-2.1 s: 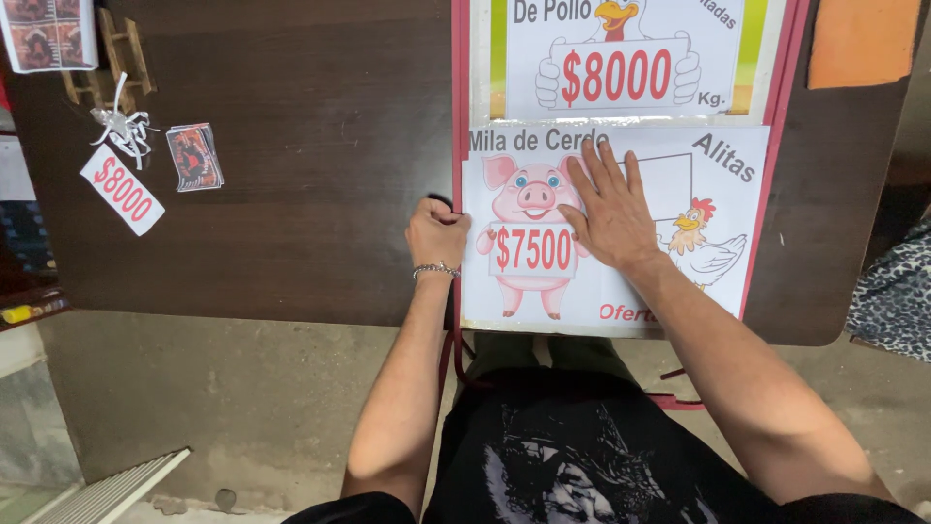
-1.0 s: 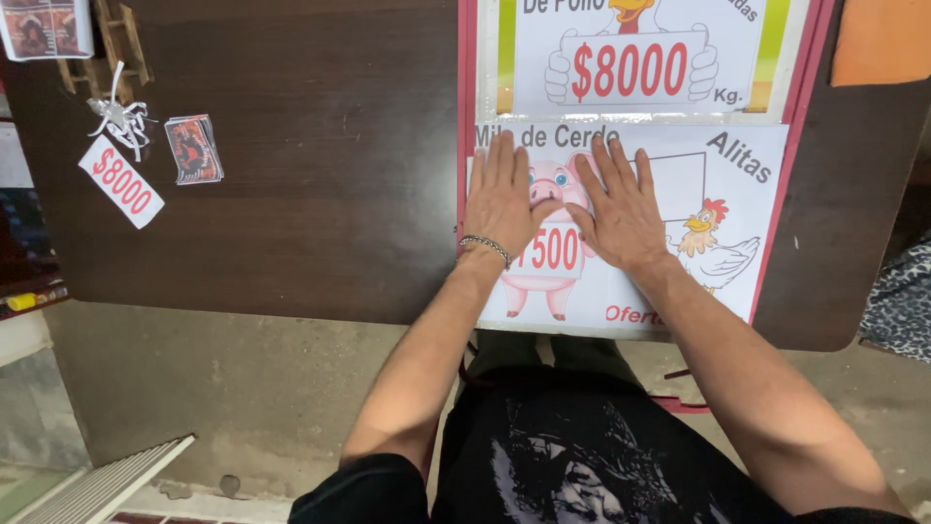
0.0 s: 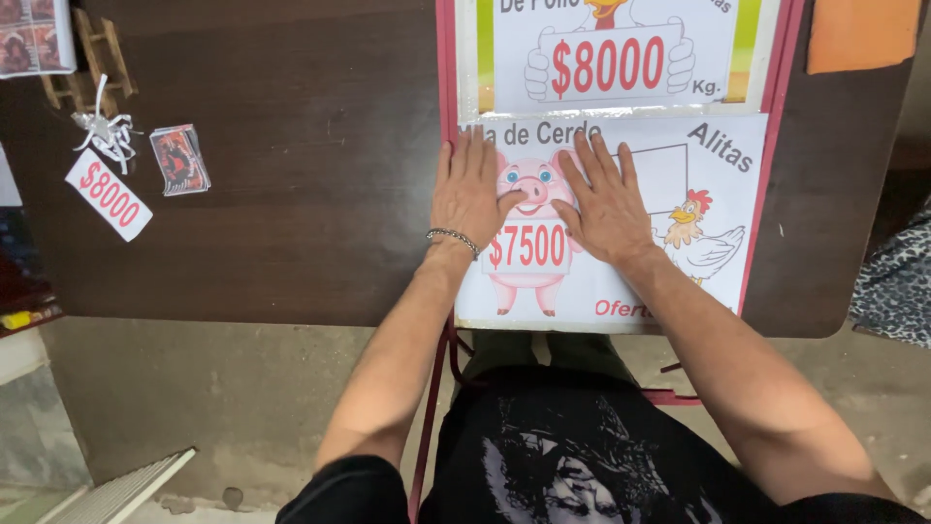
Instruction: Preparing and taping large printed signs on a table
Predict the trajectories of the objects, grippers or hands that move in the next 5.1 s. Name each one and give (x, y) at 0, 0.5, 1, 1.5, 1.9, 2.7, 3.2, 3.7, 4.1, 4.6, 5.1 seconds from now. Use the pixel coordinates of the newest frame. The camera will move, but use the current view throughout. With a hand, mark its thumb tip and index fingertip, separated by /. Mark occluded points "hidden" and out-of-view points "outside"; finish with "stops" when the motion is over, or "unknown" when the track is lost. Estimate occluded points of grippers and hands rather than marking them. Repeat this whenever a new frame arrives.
pig and chicken price sign (Mila de Cerdo / Alitas): (605, 223) (604, 222) (602, 225) (601, 223) (598, 221) (586, 216) (595, 218) (595, 211) (608, 206) (602, 208) (596, 216)
left hand: (530, 196)/(491, 143) (551, 215)/(545, 158) (547, 218)/(543, 157) (592, 282)/(601, 215) (594, 297)/(606, 228) unknown
right hand: (551, 202)/(560, 152) (551, 199)/(561, 152) (570, 190)/(586, 142) (683, 284)/(717, 242) (636, 333)/(651, 299) (721, 315)/(741, 305) (723, 322)/(738, 308) (718, 311)/(728, 305) stops

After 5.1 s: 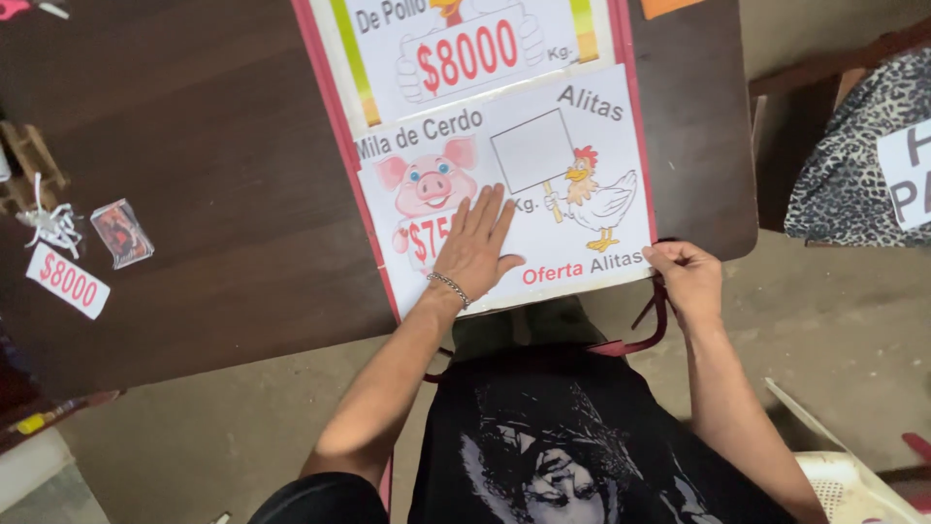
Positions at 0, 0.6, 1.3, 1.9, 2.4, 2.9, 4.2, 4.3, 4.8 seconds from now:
left hand: (525, 262)/(512, 203) (521, 265)/(511, 209) (528, 261)/(514, 209) (459, 198)/(416, 146) (465, 196)/(413, 143) (464, 193)/(411, 142) (459, 204)/(435, 141) (461, 205)/(435, 140) (529, 276)/(466, 204)
right hand: (646, 254)/(653, 247) (674, 235)/(674, 227) (462, 197)/(451, 154) (461, 191)/(451, 143) (461, 190)/(451, 142) (463, 187)/(453, 142) (457, 200)/(451, 139) stops

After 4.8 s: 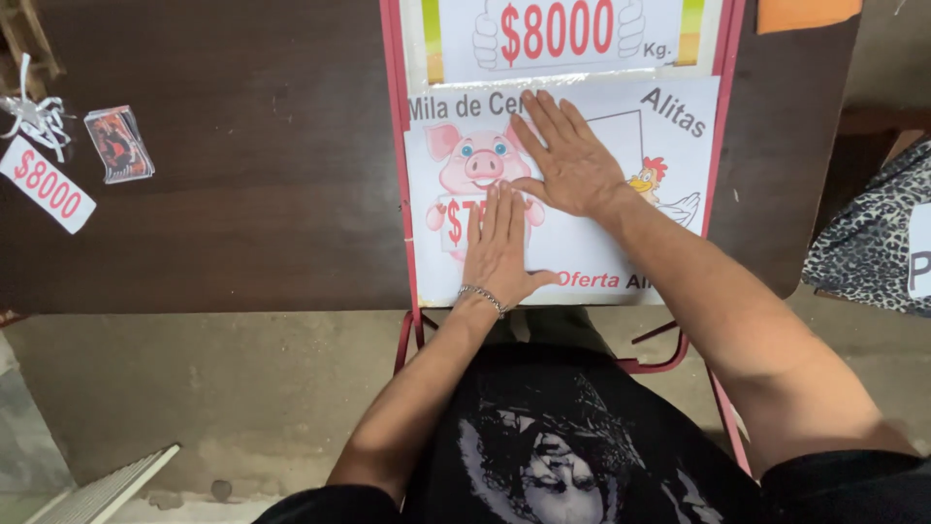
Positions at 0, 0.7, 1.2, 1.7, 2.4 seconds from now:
left hand: (563, 280)/(516, 192) (563, 287)/(539, 214) (561, 283)/(542, 217) (558, 284)/(527, 216) (533, 300)/(477, 234)

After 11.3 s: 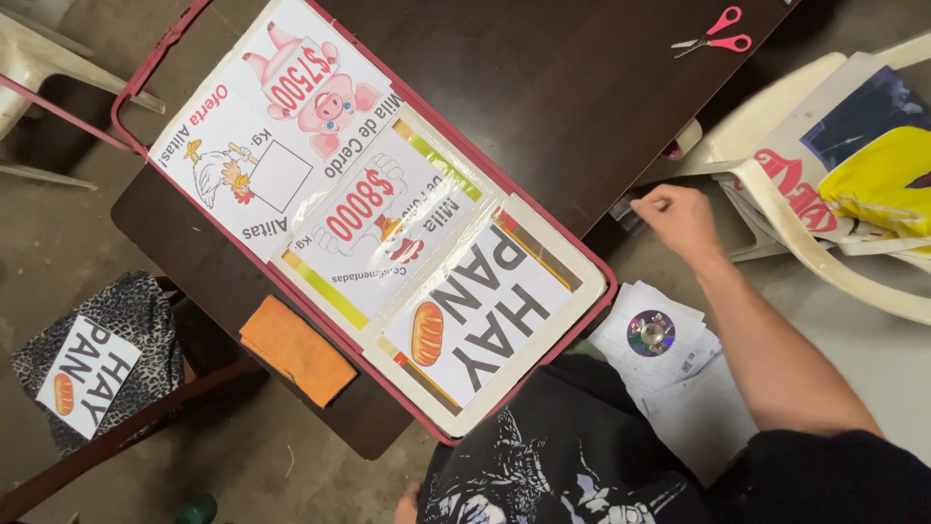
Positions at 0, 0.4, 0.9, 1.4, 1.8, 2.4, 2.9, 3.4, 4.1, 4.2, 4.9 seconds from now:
strip of clear tape: (626, 213) (606, 246) (511, 296) (390, 331) (353, 337) (416, 374) (428, 317) (395, 238) (428, 309) (424, 301) (447, 248)
left hand: (433, 483)/(433, 482) (491, 335)/(477, 293) (500, 314)/(486, 322) (343, 363)/(335, 372) (224, 380)/(226, 379) (340, 425)/(329, 417) (370, 369)/(365, 366) (349, 288)/(344, 285) (381, 358)/(374, 354) (380, 356)/(372, 352) (397, 307)/(377, 301)
right hand: (636, 206)/(638, 208) (626, 237)/(629, 237) (532, 286)/(523, 277) (505, 296)/(430, 280) (459, 318)/(448, 294) (490, 327)/(485, 311) (487, 263)/(478, 246) (439, 188)/(435, 181) (478, 257)/(474, 251) (478, 251)/(473, 246) (503, 189)/(497, 168)

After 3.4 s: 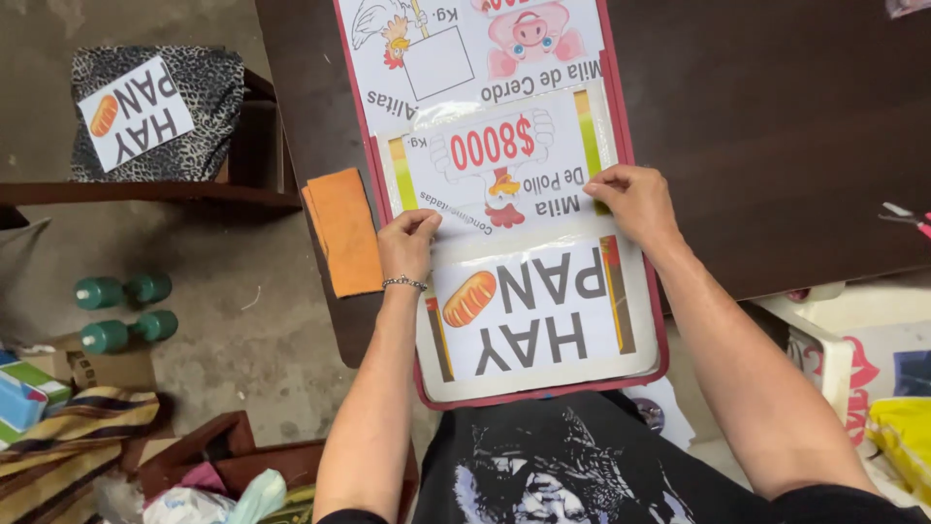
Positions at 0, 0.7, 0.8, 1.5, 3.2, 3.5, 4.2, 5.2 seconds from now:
Mila de Pollo $8000 paper sign: (496, 170) (496, 170) (496, 170) (496, 170) (496, 170) (504, 166) (513, 200) (512, 186)
strip of clear tape: (512, 204) (503, 289) (507, 281) (562, 251) hidden hidden (780, 179) (579, 68)
left hand: (439, 217)/(436, 211) (430, 300)/(426, 292) (432, 299)/(427, 290) (479, 269)/(465, 251) (518, 124)/(504, 87) (512, 136)/(495, 104) (556, 200)/(523, 192) (532, 107)/(509, 64)
right hand: (587, 189)/(588, 180) (582, 278)/(583, 271) (588, 274)/(588, 268) (653, 237)/(663, 215) unknown

